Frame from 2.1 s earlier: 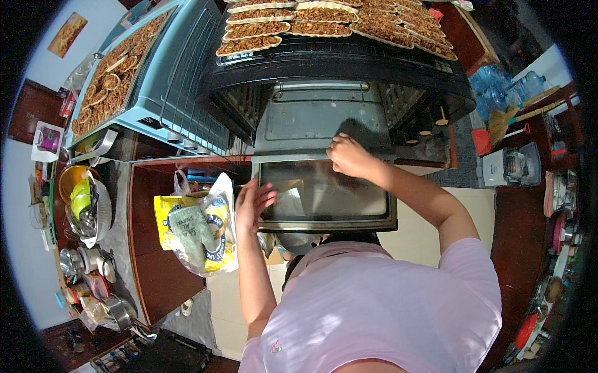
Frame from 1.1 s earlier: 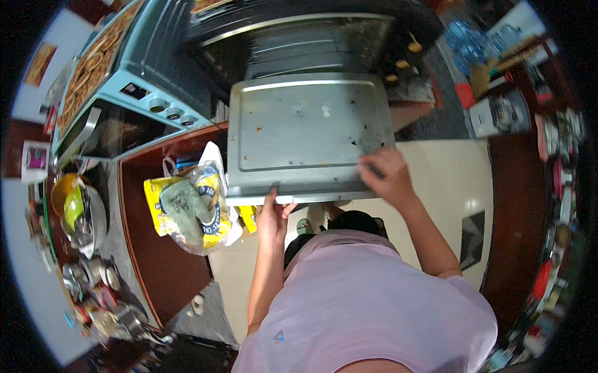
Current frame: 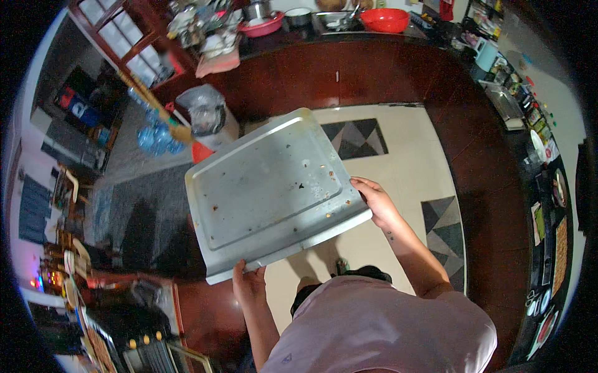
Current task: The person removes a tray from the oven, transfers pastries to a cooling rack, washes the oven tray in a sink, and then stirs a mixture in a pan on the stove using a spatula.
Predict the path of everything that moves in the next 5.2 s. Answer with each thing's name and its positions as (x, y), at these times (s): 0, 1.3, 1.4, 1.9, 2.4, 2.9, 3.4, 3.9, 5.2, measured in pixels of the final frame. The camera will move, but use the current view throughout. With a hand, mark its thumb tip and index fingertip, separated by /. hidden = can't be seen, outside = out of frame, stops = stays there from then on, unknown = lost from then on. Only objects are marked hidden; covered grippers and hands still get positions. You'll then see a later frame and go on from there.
gray metal oven crumb tray: (271, 191) outside outside outside outside outside outside outside outside
left hand: (239, 258)/(240, 246) (308, 0)/outside (312, 0)/outside outside outside outside outside outside outside
right hand: (354, 176)/(344, 177) (371, 36)/(370, 38) (359, 25)/(359, 26) outside outside outside (337, 4)/outside (332, 13)/(332, 6) (337, 25)/(336, 18)

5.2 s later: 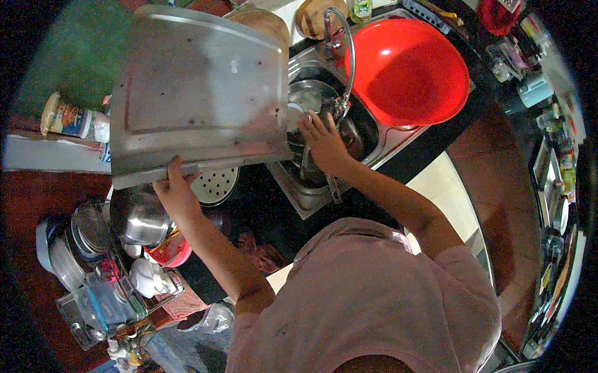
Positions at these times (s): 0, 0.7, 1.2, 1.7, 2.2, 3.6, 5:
gray metal oven crumb tray: (204, 93) (206, 89) (195, 106) (205, 117) (201, 128) (189, 143) (208, 276)
left hand: (181, 160)/(168, 159) (180, 162)/(167, 163) (170, 183)/(158, 182) (181, 197)/(169, 191) (180, 206)/(170, 203) (177, 228)/(170, 221) (296, 338)/(290, 331)
right hand: (310, 148)/(297, 126) (303, 141)/(293, 118) (311, 121)/(319, 122) (309, 122)/(297, 95) (318, 127)/(322, 121) (304, 142)/(282, 128) (303, 124)/(306, 117)

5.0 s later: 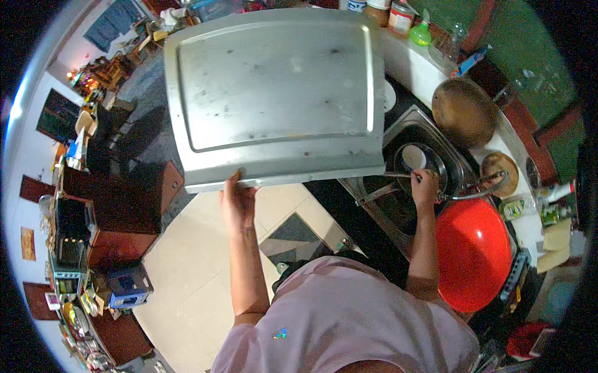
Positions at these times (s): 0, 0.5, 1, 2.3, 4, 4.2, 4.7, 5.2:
gray metal oven crumb tray: (278, 96) (194, 164) (137, 247) (84, 280) (81, 241) stops
glass door of the black oven: hidden (86, 274) (86, 274) (86, 274) (86, 274) (86, 274) (85, 273) (70, 273)
left hand: (228, 178)/(234, 173) (170, 247)/(174, 243) (162, 305)/(162, 303) (90, 300)/(91, 299) (84, 283)/(88, 279) (93, 297)/(97, 293) (101, 287)/(104, 283) (83, 282)/(85, 283)
right hand: (414, 166)/(419, 168) (389, 167)/(395, 183) (205, 203)/(212, 202) (95, 273)/(99, 276) (86, 248)/(88, 251) (84, 245)/(87, 245) (81, 248)/(84, 249) (72, 240)/(77, 248)

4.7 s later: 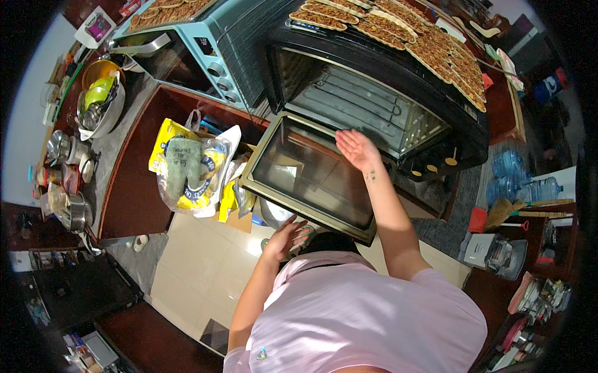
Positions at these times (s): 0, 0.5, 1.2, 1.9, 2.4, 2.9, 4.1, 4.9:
glass door of the black oven: (313, 177) (334, 164) (348, 127) hidden hidden hidden hidden hidden
left hand: (294, 223)/(299, 218) (304, 198)/(303, 205) (363, 108)/(351, 103) outside outside outside outside outside
right hand: (355, 130)/(344, 133) (441, 174)/(424, 194) (367, 176)/(350, 182) outside outside outside outside outside

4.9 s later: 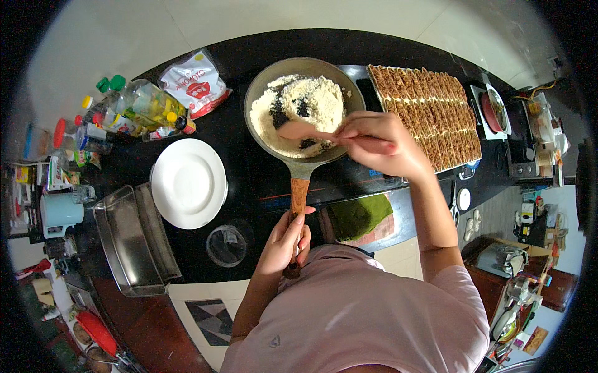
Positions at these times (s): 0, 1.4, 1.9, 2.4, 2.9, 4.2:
pink silicone spatula: (322, 136) (343, 131) (342, 141) (368, 107) (374, 101) (332, 143)
left hand: (299, 214)/(315, 209) (322, 209)/(320, 224) (309, 214)/(309, 223) (289, 217)/(317, 216) stops
right hand: (352, 140)/(350, 136) (377, 128)/(378, 138) (375, 130)/(371, 139) (405, 89)/(387, 103) (416, 88)/(398, 99) (354, 144)/(354, 144)

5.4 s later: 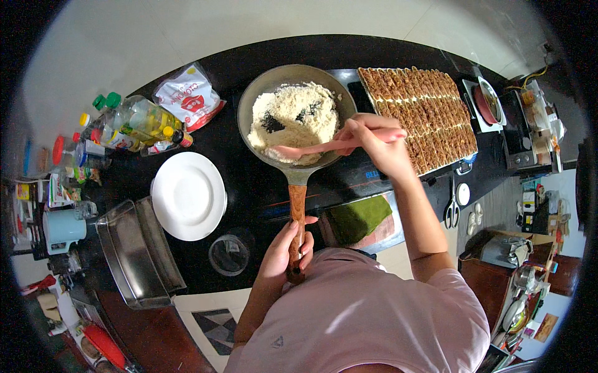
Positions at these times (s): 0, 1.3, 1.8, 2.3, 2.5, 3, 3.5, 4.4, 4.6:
pink silicone spatula: (329, 146) (306, 141) (310, 151) (321, 156) (332, 117) (334, 112) (343, 128) (335, 97) (320, 98)
right hand: (352, 123)/(351, 134) (329, 152)/(331, 152) (333, 160)/(336, 158) (342, 171)/(347, 169) (346, 138)/(348, 137) (345, 127)/(348, 126) (384, 124)/(380, 126) (362, 92)/(354, 97) (338, 104)/(337, 103)

